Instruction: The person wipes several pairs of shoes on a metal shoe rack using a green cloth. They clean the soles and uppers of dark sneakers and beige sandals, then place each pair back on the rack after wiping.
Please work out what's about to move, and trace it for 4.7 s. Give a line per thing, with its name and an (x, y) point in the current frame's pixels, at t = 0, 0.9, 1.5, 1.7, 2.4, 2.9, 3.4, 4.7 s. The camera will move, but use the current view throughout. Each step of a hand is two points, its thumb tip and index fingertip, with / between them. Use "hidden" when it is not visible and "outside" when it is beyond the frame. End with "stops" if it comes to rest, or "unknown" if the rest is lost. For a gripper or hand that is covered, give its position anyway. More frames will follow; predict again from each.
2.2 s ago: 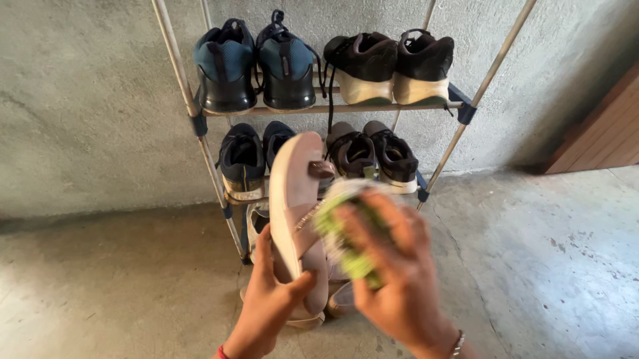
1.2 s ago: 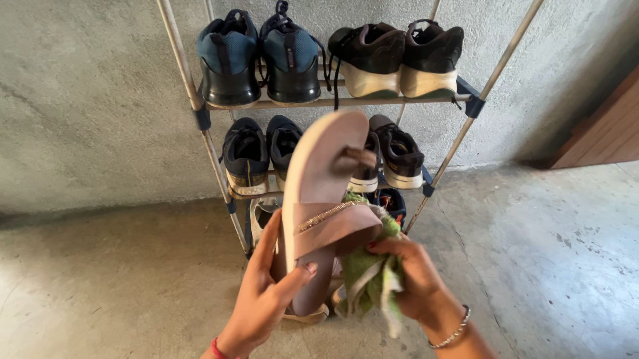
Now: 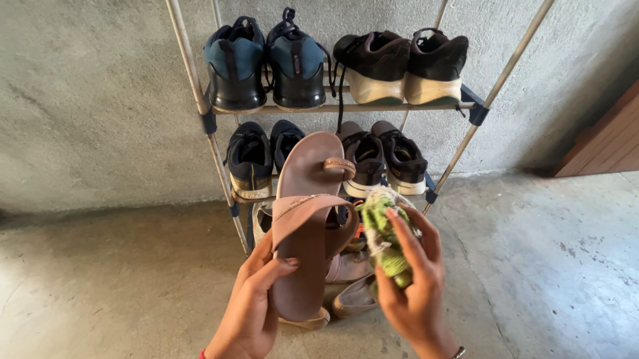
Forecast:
green cleaning cloth: (386, 237) (340, 273) (336, 205) (356, 233) (393, 204) (386, 216) (365, 236) (410, 19)
beige-pink wedge sandal: (308, 224) (334, 229) (314, 234) (319, 237) (308, 226) (301, 219) (322, 198) outside
left hand: (289, 262)/(294, 225) (282, 253)/(298, 245) (271, 240)/(289, 237) (282, 249)/(287, 233) (262, 240)/(277, 236) (252, 231)/(284, 240) (318, 271)/(305, 216) outside
right hand: (378, 255)/(387, 216) (367, 307)/(325, 270) (356, 268)/(337, 234) (360, 282)/(346, 244) (403, 240)/(386, 182) (380, 238)/(400, 184) (364, 264)/(368, 205) (423, 43)/outside

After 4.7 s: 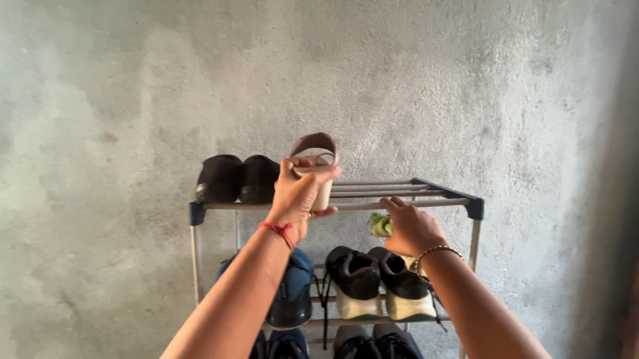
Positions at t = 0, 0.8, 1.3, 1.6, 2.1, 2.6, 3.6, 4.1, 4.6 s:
green cleaning cloth: (381, 225) (380, 225) (381, 227) (381, 228) (391, 239) outside outside outside outside
left hand: (334, 174)/(312, 165) (330, 191)/(297, 167) (329, 200)/(296, 163) (330, 195)/(297, 160) (338, 227)/(296, 187) outside outside outside outside
right hand: (394, 244)/(384, 199) (395, 241)/(383, 194) (401, 243)/(384, 192) (400, 244)/(386, 192) (403, 246)/(386, 193) outside outside outside outside

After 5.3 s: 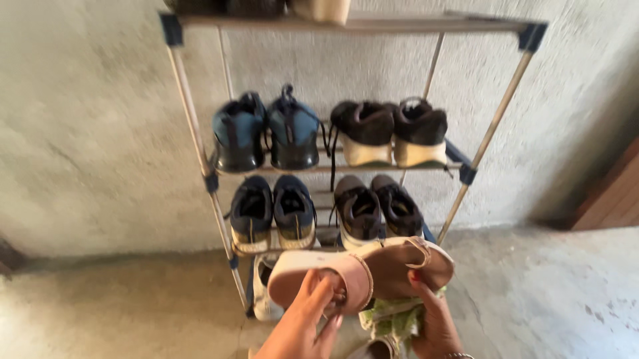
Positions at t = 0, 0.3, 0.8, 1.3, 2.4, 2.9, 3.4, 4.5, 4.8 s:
green cleaning cloth: (391, 317) (411, 315) (435, 267) (311, 274) (307, 308) (299, 313) (326, 315) (361, 276) (359, 273)
beige-pink wedge sandal: (359, 274) (371, 274) (313, 274) (297, 301) (277, 312) (272, 310) (282, 315) (304, 311) (300, 309)
left hand: (337, 321)/(342, 288) (307, 309)/(269, 251) (295, 294)/(271, 253) (306, 317)/(288, 271) (296, 324)/(283, 279) (291, 330)/(283, 282) (276, 341)/(277, 285) (283, 335)/(275, 276) (281, 334)/(270, 274)
right hand: (414, 274)/(406, 259) (438, 269)/(426, 248) (450, 244)/(444, 242) (329, 313)/(297, 263) (334, 332)/(277, 320) (332, 342)/(271, 324) (365, 336)/(301, 329) (404, 296)/(337, 284) (401, 296)/(332, 283)

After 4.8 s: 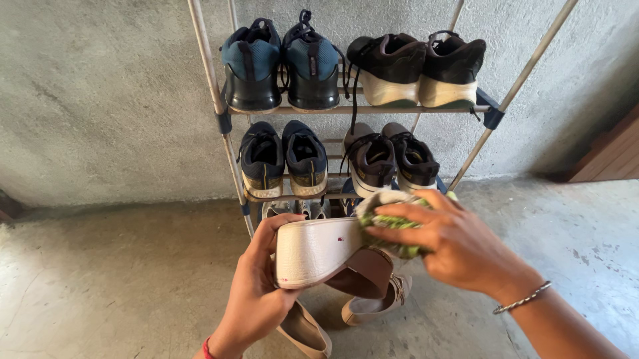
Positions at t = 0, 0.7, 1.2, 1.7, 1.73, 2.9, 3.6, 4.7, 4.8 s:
green cleaning cloth: (391, 221) (421, 202) (430, 209) (451, 224) (451, 224) (456, 184) (461, 192) (371, 220) (390, 211)
beige-pink wedge sandal: (334, 255) (339, 245) (337, 242) (329, 218) (329, 217) (367, 248) (359, 228) (323, 203) (324, 206)
left hand: (314, 279)/(302, 220) (304, 272)/(291, 216) (300, 269)/(286, 217) (284, 251)/(274, 220) (284, 250)/(276, 221) (336, 288)/(323, 234) (309, 266)/(314, 237) (287, 238)/(310, 230) (285, 236)/(306, 230)
right hand: (434, 244)/(363, 231) (459, 232)/(402, 195) (456, 236)/(415, 189) (441, 238)/(446, 188) (438, 236)/(445, 186) (488, 199)/(430, 189) (459, 180)/(460, 149) (377, 246)/(371, 197) (391, 229)/(393, 181)

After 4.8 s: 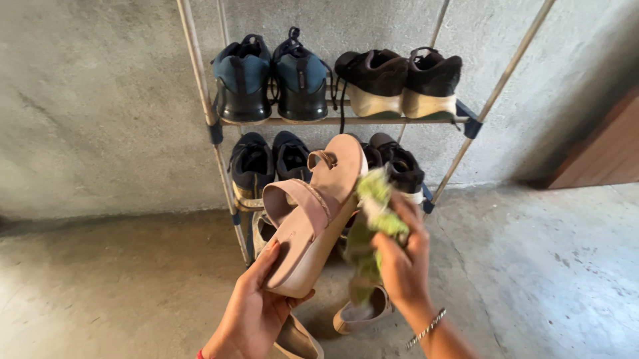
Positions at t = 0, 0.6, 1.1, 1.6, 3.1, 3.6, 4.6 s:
green cleaning cloth: (375, 217) (352, 217) (332, 235) (310, 282) (345, 226) (385, 223) (345, 225)
beige-pink wedge sandal: (312, 214) (304, 212) (307, 211) (297, 209) (329, 230) (320, 226) (305, 209)
left hand: (273, 245)/(295, 238) (273, 244)/(291, 237) (281, 247)/(299, 236) (275, 256)/(302, 250) (315, 273)/(313, 242) (301, 272)/(294, 238) (279, 252)/(270, 221)
right hand: (376, 235)/(377, 189) (346, 249)/(348, 211) (337, 268)/(334, 218) (300, 310)/(292, 294) (367, 248)/(339, 216) (388, 244)/(378, 201) (353, 254)/(335, 214)

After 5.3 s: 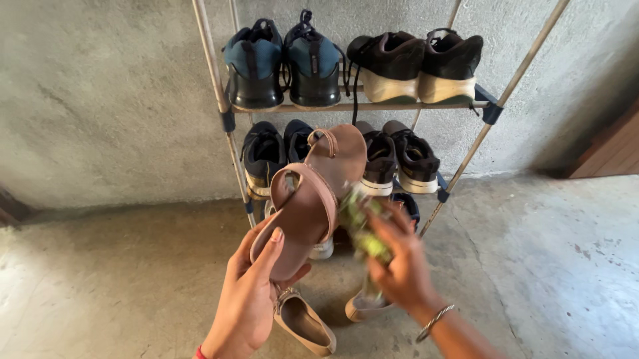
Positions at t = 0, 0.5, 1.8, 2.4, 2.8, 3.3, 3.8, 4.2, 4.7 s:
green cleaning cloth: (365, 227) (354, 226) (388, 191) (490, 154) (488, 57) (465, 36) (465, 46) stops
beige-pink wedge sandal: (308, 202) (316, 218) (317, 210) (309, 182) (404, 54) outside outside outside outside
left hand: (274, 234)/(281, 217) (283, 246)/(290, 228) (283, 243)/(281, 220) (271, 235)/(285, 205) (350, 123)/(361, 82) outside outside outside outside
right hand: (364, 246)/(359, 202) (376, 252)/(342, 231) (400, 227)/(376, 186) (495, 184)/(470, 130) (499, 88)/(490, 18) (478, 57)/outside (471, 62)/outside (476, 61)/outside (480, 61)/outside

